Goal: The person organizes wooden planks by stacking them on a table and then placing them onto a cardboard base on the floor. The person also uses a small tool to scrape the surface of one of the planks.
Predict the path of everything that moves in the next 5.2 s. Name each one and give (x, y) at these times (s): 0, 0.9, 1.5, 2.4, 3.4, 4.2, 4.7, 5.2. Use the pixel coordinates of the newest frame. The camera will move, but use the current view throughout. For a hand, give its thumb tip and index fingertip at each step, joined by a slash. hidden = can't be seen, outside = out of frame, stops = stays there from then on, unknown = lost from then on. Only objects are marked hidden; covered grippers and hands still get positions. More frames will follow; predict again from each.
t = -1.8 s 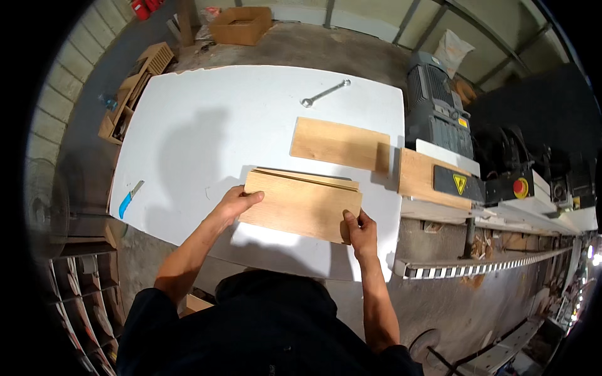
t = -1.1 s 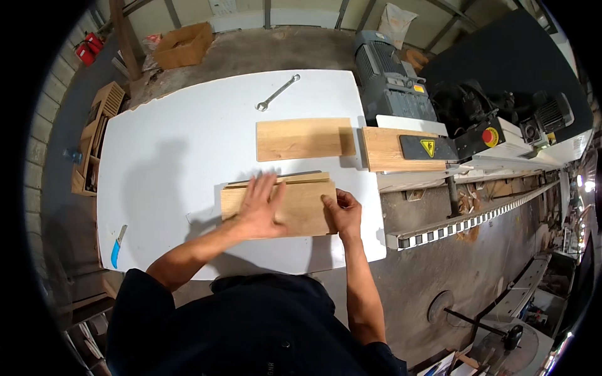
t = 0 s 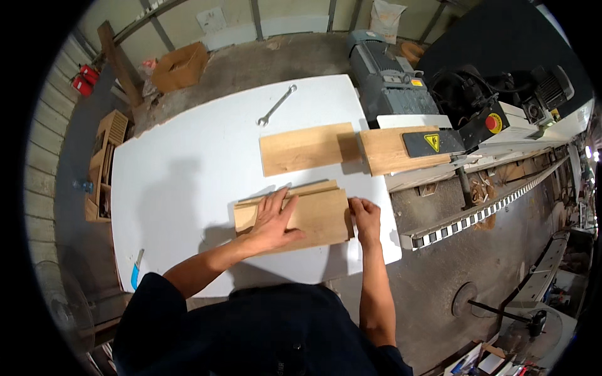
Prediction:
wooden plank: (309, 149) (294, 214) (296, 219) hidden hidden hidden hidden hidden
wooden plank: (406, 149) (406, 149) (399, 153) (264, 222) (278, 230) (276, 233) hidden hidden
left hand: (302, 233)/(290, 192) (267, 247)/(265, 196) (303, 198)/(296, 174) (208, 219)/(216, 211) (236, 225)/(238, 217) (258, 222)/(258, 214) (258, 239)/(229, 206) (261, 246)/(225, 211)
right hand: (354, 198)/(348, 204) (352, 210)/(355, 199) (377, 165)/(370, 170) (340, 207)/(354, 196) (350, 191)/(348, 195) (336, 204)/(339, 202) (333, 228)/(348, 187) (338, 235)/(353, 196)

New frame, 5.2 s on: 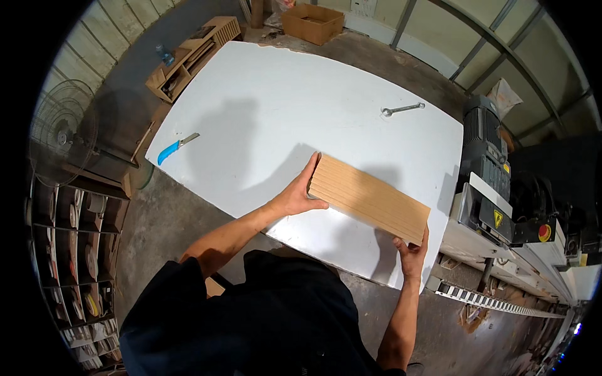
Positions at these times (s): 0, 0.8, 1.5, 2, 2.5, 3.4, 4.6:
stack of wooden planks: (369, 197) (364, 201) (363, 206) (363, 209) (368, 191) (366, 225) (205, 302)
left hand: (327, 205)/(319, 154) (323, 208)/(319, 157) (313, 207)/(317, 156) (316, 208)/(320, 161) (332, 169)/(333, 151) (368, 161)/(359, 175) (221, 325)/(228, 320)
right hand: (391, 240)/(421, 218) (388, 239)/(414, 215) (393, 243)/(421, 212) (397, 247)/(416, 223) (422, 226)/(420, 222) (424, 262)/(405, 268) (181, 301)/(187, 294)

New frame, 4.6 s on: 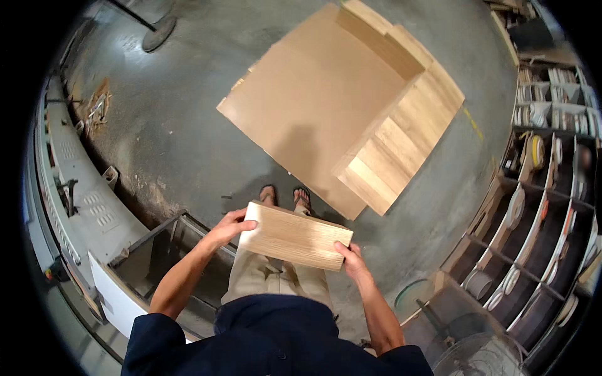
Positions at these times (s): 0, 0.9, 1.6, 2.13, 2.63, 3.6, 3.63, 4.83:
stack of wooden planks: (295, 236) (337, 198) (336, 197) (338, 199) (338, 199) (335, 196) (336, 197) (336, 209)
left hand: (256, 225)/(259, 214) (329, 190)/(326, 185) (333, 184)/(329, 175) (335, 185)/(332, 177) (334, 185)/(331, 177) (326, 196)/(324, 193) (326, 196)/(325, 193) (247, 289)/(249, 287)
right hand: (336, 244)/(331, 240) (368, 220)/(368, 218) (370, 212)/(373, 209) (373, 213)/(375, 211) (374, 213)/(376, 211) (364, 220)/(358, 219) (364, 220)/(358, 219) (334, 212)/(333, 214)

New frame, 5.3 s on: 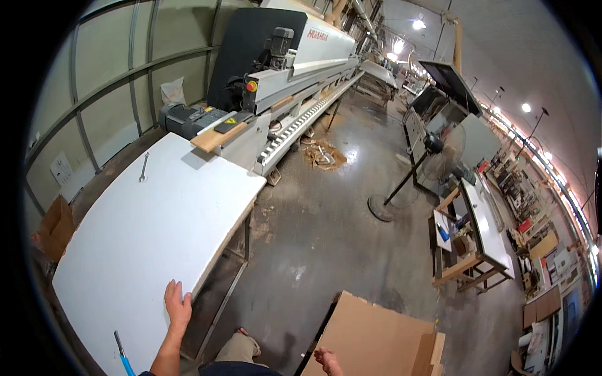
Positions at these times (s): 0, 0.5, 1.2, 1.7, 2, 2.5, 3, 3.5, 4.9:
wooden plank: (218, 133) (218, 133) (218, 133) (182, 178) (174, 179) (186, 219) (188, 229) (187, 237) (187, 237)
wooden plank: hidden hidden (214, 88) (214, 88) (214, 88) (214, 88) (215, 127) (194, 137) (177, 217)
left hand: (187, 297)/(179, 285) (200, 277)/(185, 262) (193, 265)/(180, 257) (167, 210)/(166, 211) (151, 219)/(150, 216) (149, 238)/(155, 238) (155, 234)/(150, 234) (176, 201)/(176, 200) (160, 253)/(158, 251)
right hand: (320, 346)/(317, 348) (282, 298)/(281, 302) (208, 165)/(205, 173) (188, 205)/(187, 206) (202, 143)/(201, 141) (204, 176)/(206, 182) (213, 155)/(212, 161) (189, 207)/(188, 212) (217, 210)/(213, 209)

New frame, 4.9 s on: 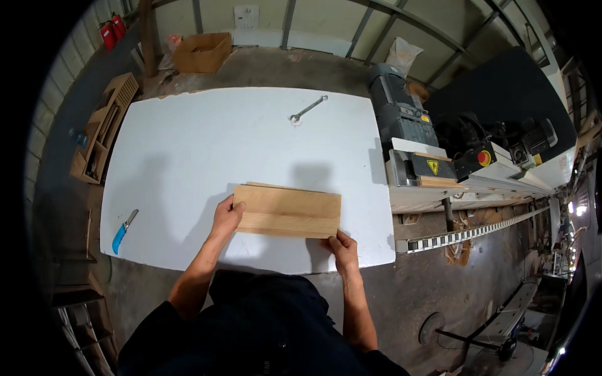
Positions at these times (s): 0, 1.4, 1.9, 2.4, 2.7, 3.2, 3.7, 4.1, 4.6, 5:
wooden plank: (442, 179) (340, 172) (314, 167) (312, 181) (302, 178) (297, 173) (283, 170) (279, 178) (283, 185) (293, 211)
left hand: (243, 205)/(245, 198) (296, 195)/(301, 194) (257, 184)/(265, 173) (243, 183)/(250, 166) (233, 181)/(243, 148) (237, 181)/(231, 147) (216, 181)/(201, 160) (203, 189)/(192, 180) (195, 184)/(189, 167) (244, 198)/(242, 197)
right hand: (332, 234)/(332, 227) (315, 218)/(308, 217) (337, 195)/(331, 202) (379, 195)/(382, 187) (377, 197)/(387, 181) (372, 199)/(391, 183) (361, 196)/(395, 180) (365, 204)/(397, 189) (352, 215)/(382, 204) (334, 215)/(339, 211)

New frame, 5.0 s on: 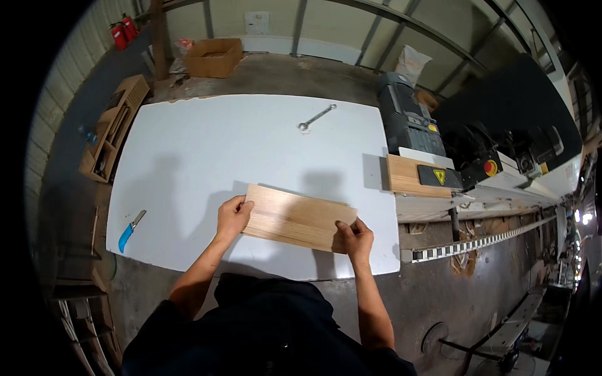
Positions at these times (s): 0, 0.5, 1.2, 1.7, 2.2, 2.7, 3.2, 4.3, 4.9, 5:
wooden plank: (420, 177) (427, 179) (338, 189) (301, 185) (276, 187) (248, 192) (260, 198) (297, 216) stops
wooden plank: hidden hidden hidden hidden hidden hidden (440, 187) (421, 177) (337, 197) (332, 200)
left hand: (251, 204)/(249, 203) (265, 206)/(262, 194) (286, 194)/(292, 180) (246, 192)/(251, 175) (233, 180)/(225, 157) (182, 192)/(170, 190) (181, 189)/(170, 179) (254, 208)/(248, 194) (305, 203)/(307, 200) (291, 201)/(293, 199)
right hand: (340, 223)/(345, 220) (399, 186)/(390, 188) (367, 206)/(367, 205) (377, 202)/(383, 192) (373, 203)/(396, 182) (349, 213)/(393, 194) (366, 219)/(387, 202) (399, 186)/(391, 189) (329, 219)/(327, 222) (349, 215)/(348, 218)

